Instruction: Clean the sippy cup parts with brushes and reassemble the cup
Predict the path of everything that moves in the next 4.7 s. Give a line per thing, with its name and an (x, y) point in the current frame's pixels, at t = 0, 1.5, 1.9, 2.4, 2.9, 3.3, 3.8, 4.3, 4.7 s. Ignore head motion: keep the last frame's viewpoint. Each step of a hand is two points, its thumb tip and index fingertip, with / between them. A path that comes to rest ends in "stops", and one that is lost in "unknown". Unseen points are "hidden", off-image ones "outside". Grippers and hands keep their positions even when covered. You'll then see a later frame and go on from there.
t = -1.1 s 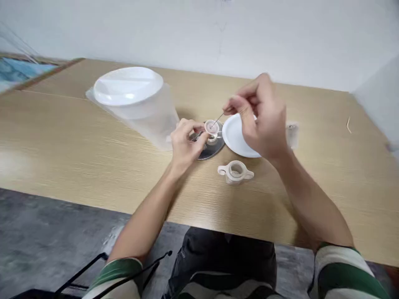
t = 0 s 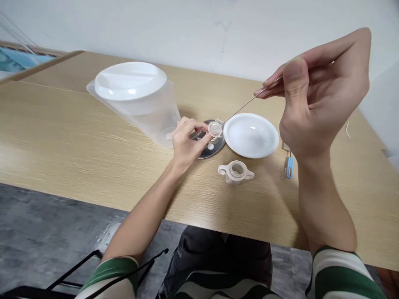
thin wire straw brush: (244, 106) (219, 118) (219, 119) (293, 80) (272, 98) (277, 108) (269, 135) (257, 137) (259, 136)
clear spout with weighted straw: (215, 130) (210, 126) (213, 126) (208, 123) (209, 121) (211, 123) (214, 130) (226, 132) (245, 136)
left hand: (213, 130)/(208, 132) (210, 128)/(205, 131) (211, 129)/(206, 132) (206, 127)/(203, 127) (212, 127)/(207, 126) (216, 129)/(212, 128) (220, 133)/(216, 130) (227, 134)/(225, 128) (235, 134)/(238, 136)
right hand: (299, 57)/(290, 76) (229, 105)/(233, 116) (224, 110)/(229, 119) (363, 31)/(377, 43) (300, 67)/(302, 78) (309, 92)/(306, 97) (293, 134)/(288, 135) (282, 141)/(277, 139) (310, 135)/(306, 150)

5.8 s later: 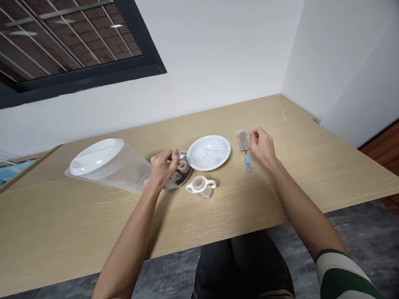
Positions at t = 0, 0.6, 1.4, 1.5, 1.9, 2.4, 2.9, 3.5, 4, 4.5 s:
sippy cup with white handles: (201, 186) (201, 186) (204, 185) (204, 184) (184, 176) (172, 169) (179, 171) (181, 175) (182, 176) (178, 179)
bottle brush with blue handle: (245, 150) (238, 152) (237, 124) (238, 122) (214, 125) (195, 162) (194, 170) (197, 174) (194, 171) (184, 171)
left hand: (177, 151)/(177, 164) (185, 186)/(187, 172) (207, 199)/(207, 178) (209, 199)/(209, 178) (193, 190)/(190, 167) (176, 171)/(174, 158) (182, 173)/(182, 162) (180, 174)/(189, 166) (184, 179)/(186, 166) (182, 182)/(183, 167)
right hand: (251, 134)/(251, 138) (244, 162)/(257, 164) (254, 126)/(265, 130) (259, 122)/(265, 129) (246, 128)/(248, 130) (227, 162)/(225, 159) (227, 170)/(220, 166) (218, 171)/(227, 180) (220, 170)/(218, 169) (224, 168)/(212, 165)

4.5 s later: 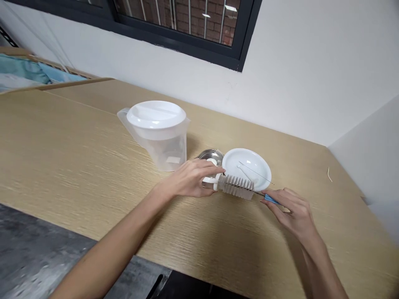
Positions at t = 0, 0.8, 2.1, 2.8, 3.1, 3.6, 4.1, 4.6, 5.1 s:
right hand: (267, 200)/(261, 191) (262, 202)/(260, 207) (267, 197)/(264, 194) (267, 200)/(259, 196) (265, 199)/(261, 208) (266, 199)/(261, 194) (267, 198)/(264, 193) (265, 198)/(271, 186) (276, 194)/(273, 189)

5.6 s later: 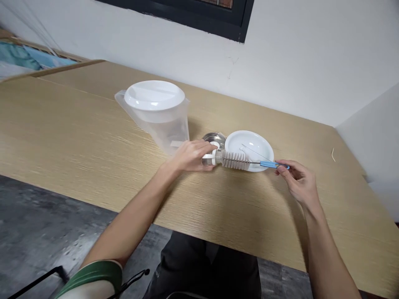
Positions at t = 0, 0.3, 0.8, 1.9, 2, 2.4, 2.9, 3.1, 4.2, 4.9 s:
right hand: (277, 167)/(274, 164) (277, 167)/(279, 161) (288, 165)/(284, 180) (280, 167)/(284, 161) (282, 166)/(283, 164) (280, 168)/(286, 160) (278, 169)/(282, 161) (280, 167)/(282, 165) (282, 166)/(281, 172) (279, 166)/(280, 167)

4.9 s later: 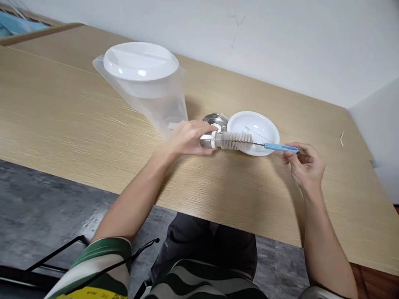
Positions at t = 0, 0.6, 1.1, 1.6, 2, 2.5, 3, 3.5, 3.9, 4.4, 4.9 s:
sippy cup with white handles: (210, 140) (210, 139) (211, 140) (211, 139) (213, 135) (209, 126) (222, 141) (234, 159) (235, 160) stops
bottle brush with blue handle: (257, 144) (256, 146) (258, 143) (257, 148) (262, 146) (303, 120) (288, 133) (278, 145) stops
left hand: (214, 147)/(217, 133) (214, 146)/(217, 132) (215, 147)/(217, 134) (215, 144)/(218, 130) (215, 139)/(218, 125) (219, 138)/(215, 115) (228, 162)/(229, 130) (239, 174)/(241, 152) (240, 177)/(240, 153) (239, 177)/(242, 149) (237, 179)/(242, 147)
right hand: (286, 150)/(286, 150) (289, 149)/(288, 154) (286, 149)/(295, 144) (287, 146)/(288, 163) (289, 147)/(296, 162) (321, 140)/(315, 148) (301, 143)/(298, 148) (275, 152)/(277, 158) (278, 148)/(279, 157) (295, 144)/(289, 149) (304, 143)/(298, 151)

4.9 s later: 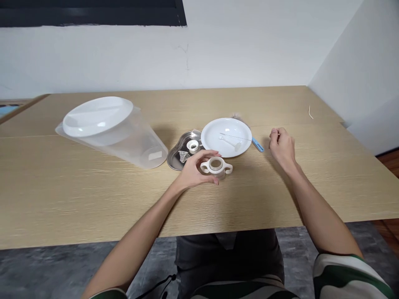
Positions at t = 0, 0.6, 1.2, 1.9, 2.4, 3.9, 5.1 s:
clear spout with weighted straw: (234, 145) (234, 145) (234, 145) (234, 145) (231, 146) (201, 142) (214, 163)
left hand: (220, 185)/(218, 154) (175, 136)/(178, 148) (191, 147)/(185, 146) (194, 142)/(195, 142) (229, 149)/(238, 145) (210, 148)/(199, 136) (218, 169)/(218, 157)
right hand: (273, 130)/(271, 138) (271, 132)/(276, 145) (253, 141)/(254, 144) (261, 136)/(260, 139) (265, 133)/(263, 138) (259, 137)/(259, 142) (256, 139)/(256, 143)

